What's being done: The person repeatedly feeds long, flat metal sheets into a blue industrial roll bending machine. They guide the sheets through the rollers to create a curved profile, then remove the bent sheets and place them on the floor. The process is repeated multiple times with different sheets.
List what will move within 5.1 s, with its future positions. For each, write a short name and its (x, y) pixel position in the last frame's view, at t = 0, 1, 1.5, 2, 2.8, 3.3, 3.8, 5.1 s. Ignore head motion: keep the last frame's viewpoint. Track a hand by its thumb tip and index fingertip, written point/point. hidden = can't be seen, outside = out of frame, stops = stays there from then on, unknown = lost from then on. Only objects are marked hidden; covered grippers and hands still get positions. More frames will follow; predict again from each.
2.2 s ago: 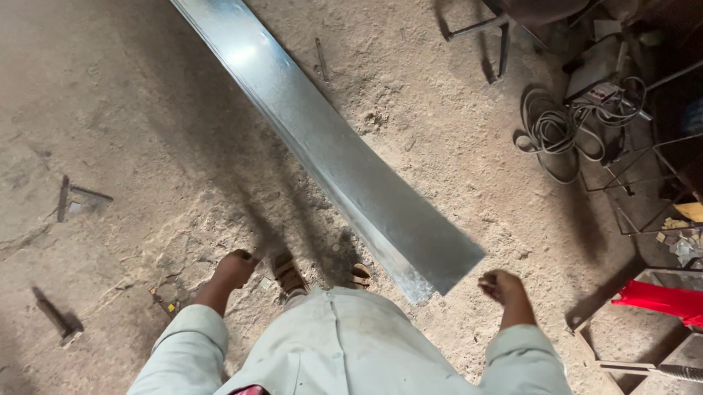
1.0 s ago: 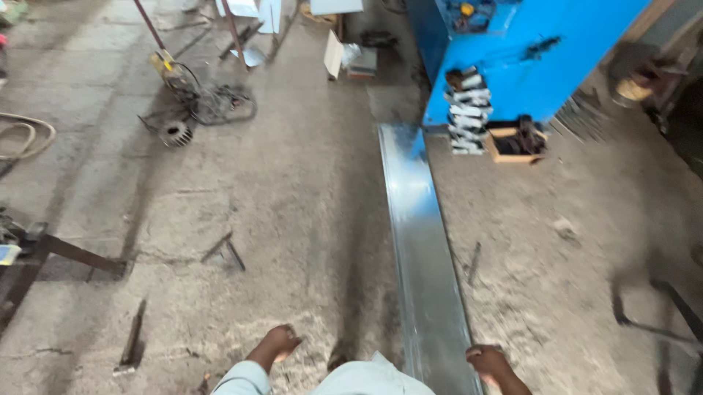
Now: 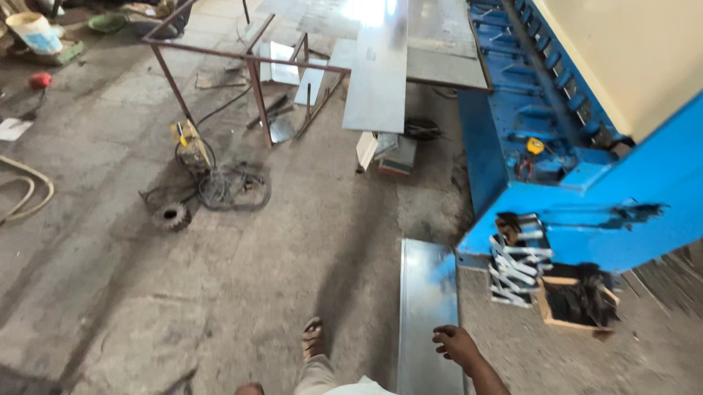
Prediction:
long galvanized metal sheet with AM/NS INDIA stamp: (379, 53) (379, 53) (393, 54) (398, 55) (438, 41) (475, 50) (499, 66) (508, 76)
left hand: (277, 390)/(268, 389) (336, 180)/(330, 183) (352, 144)/(347, 148) (344, 121)/(340, 130) (402, 108)/(404, 111) (466, 128)/(467, 130) (493, 156)/(488, 160) (500, 154)/(495, 156)
right hand: (435, 331)/(431, 329) (407, 148)/(403, 152) (389, 132)/(385, 147) (387, 134)/(386, 140) (458, 132)/(462, 138) (469, 181)/(469, 185) (509, 161)/(507, 168) (535, 143)/(537, 147)

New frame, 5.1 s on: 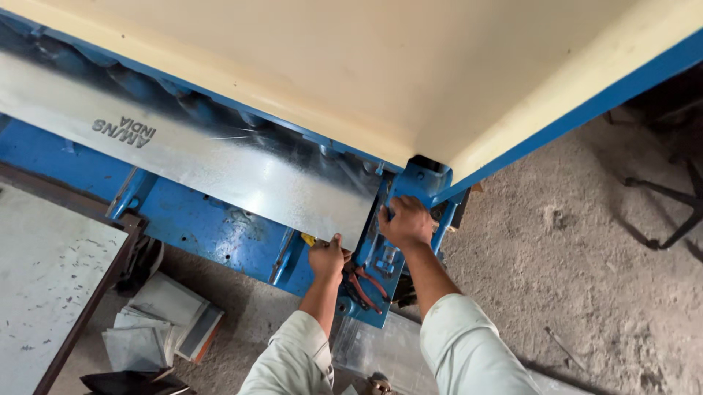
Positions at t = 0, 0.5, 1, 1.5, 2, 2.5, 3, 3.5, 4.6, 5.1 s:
long galvanized metal sheet with AM/NS INDIA stamp: (143, 123) (143, 127) (155, 135) (153, 134) (157, 128) (139, 134) (127, 113) (124, 121) (148, 130) (146, 130)
left hand: (338, 233)/(337, 244) (338, 236)/(340, 246) (339, 240)/(345, 247) (352, 238)/(356, 242) (352, 239)/(356, 242) (351, 240)/(356, 245) (353, 239)/(357, 244) (352, 241)/(357, 247) (350, 244)/(351, 252) (354, 249)/(353, 248)
right hand: (383, 207)/(393, 208) (383, 206)/(394, 210) (382, 202)/(394, 205) (380, 203)/(393, 206) (378, 209)/(395, 211) (384, 195)/(395, 203) (392, 196)/(402, 206) (389, 193)/(400, 205) stops

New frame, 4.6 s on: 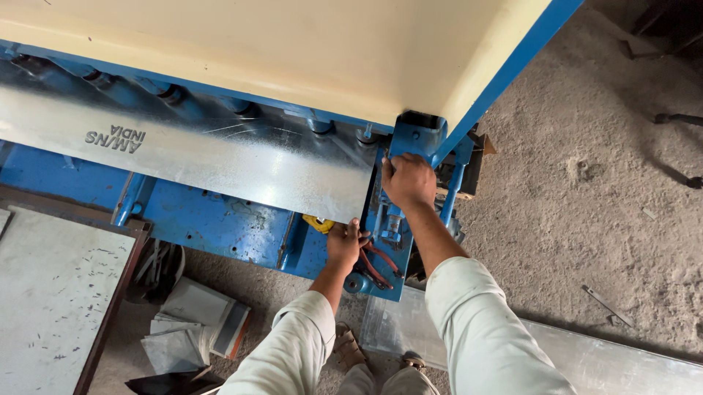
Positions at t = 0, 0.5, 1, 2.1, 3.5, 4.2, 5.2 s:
long galvanized metal sheet with AM/NS INDIA stamp: (143, 127) (141, 127) (137, 136) (171, 144) (141, 127) (153, 139) (144, 131)
right hand: (386, 160)/(395, 173) (388, 161)/(396, 173) (387, 169)/(398, 178) (393, 174)/(406, 187) (385, 179)/(399, 187) (377, 180)/(393, 187) (385, 175)/(395, 187)

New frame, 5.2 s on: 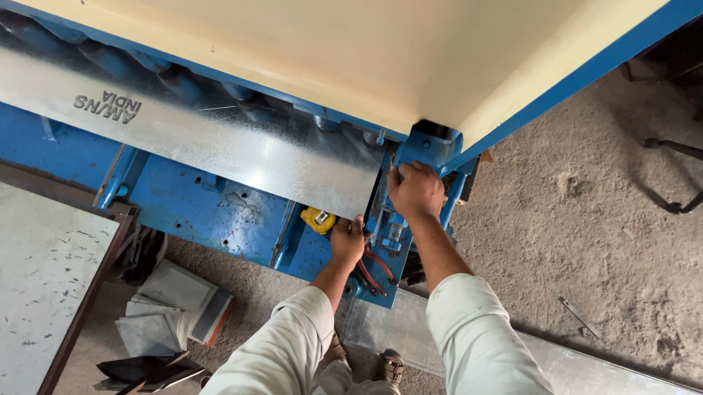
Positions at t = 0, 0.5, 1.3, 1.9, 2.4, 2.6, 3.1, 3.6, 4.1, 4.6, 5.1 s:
long galvanized metal sheet with AM/NS INDIA stamp: (143, 105) (145, 108) (152, 103) (166, 112) (170, 113) (171, 114) (157, 119) (114, 120) (35, 221) (162, 374) outside
left hand: (360, 216)/(363, 222) (360, 216)/(363, 223) (360, 216)/(364, 221) (361, 211)/(363, 213) (363, 210)/(364, 215) (363, 211)/(365, 217) (353, 206)/(355, 216) (348, 223)/(346, 223) (310, 318)/(318, 318) outside outside
right hand: (394, 169)/(404, 182) (395, 169)/(405, 182) (395, 168)/(403, 181) (393, 164)/(402, 175) (394, 164)/(403, 176) (394, 166)/(402, 175) (390, 173)/(400, 179) (398, 172)/(416, 186) (400, 250)/(401, 240) outside outside

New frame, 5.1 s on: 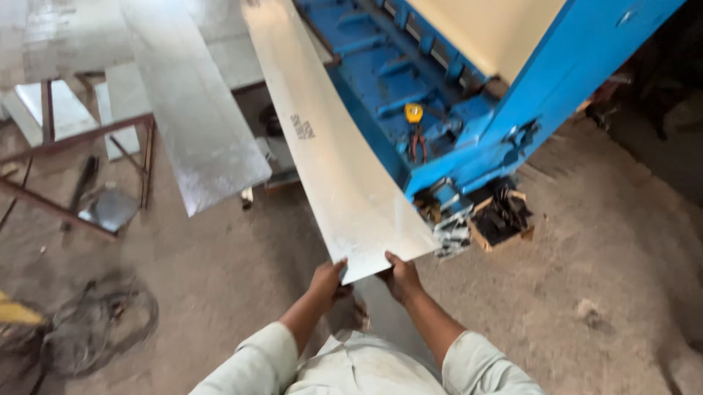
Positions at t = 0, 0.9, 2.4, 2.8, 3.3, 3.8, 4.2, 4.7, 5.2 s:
long galvanized metal sheet with AM/NS INDIA stamp: (316, 126) (435, 314) outside outside (390, 271) stops
left hand: (344, 257)/(346, 264) outside outside outside outside outside outside outside outside
right hand: (388, 252)/(382, 248) outside outside outside unknown

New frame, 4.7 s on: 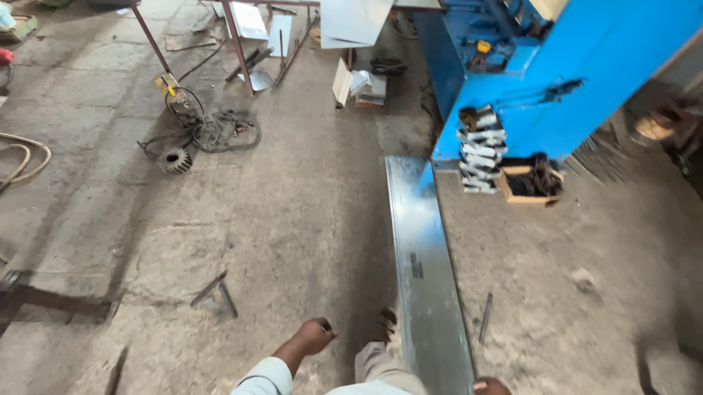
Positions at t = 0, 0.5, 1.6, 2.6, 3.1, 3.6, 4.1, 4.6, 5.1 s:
long plain galvanized metal sheet: (356, 19) (356, 19) (356, 19) outside outside outside outside (443, 7) (442, 11)
left hand: (336, 333)/(329, 330) (283, 248)/(273, 252) (317, 70)/(309, 70) (311, 47)/(308, 56) (335, 16)/(334, 28) (396, 51)/(395, 60) (430, 68)/(430, 72) (445, 80)/(443, 84) (450, 83)/(445, 87)
right hand: (463, 376)/(462, 370) (428, 222)/(429, 224) (384, 90)/(384, 93) (386, 88)/(386, 91) unknown

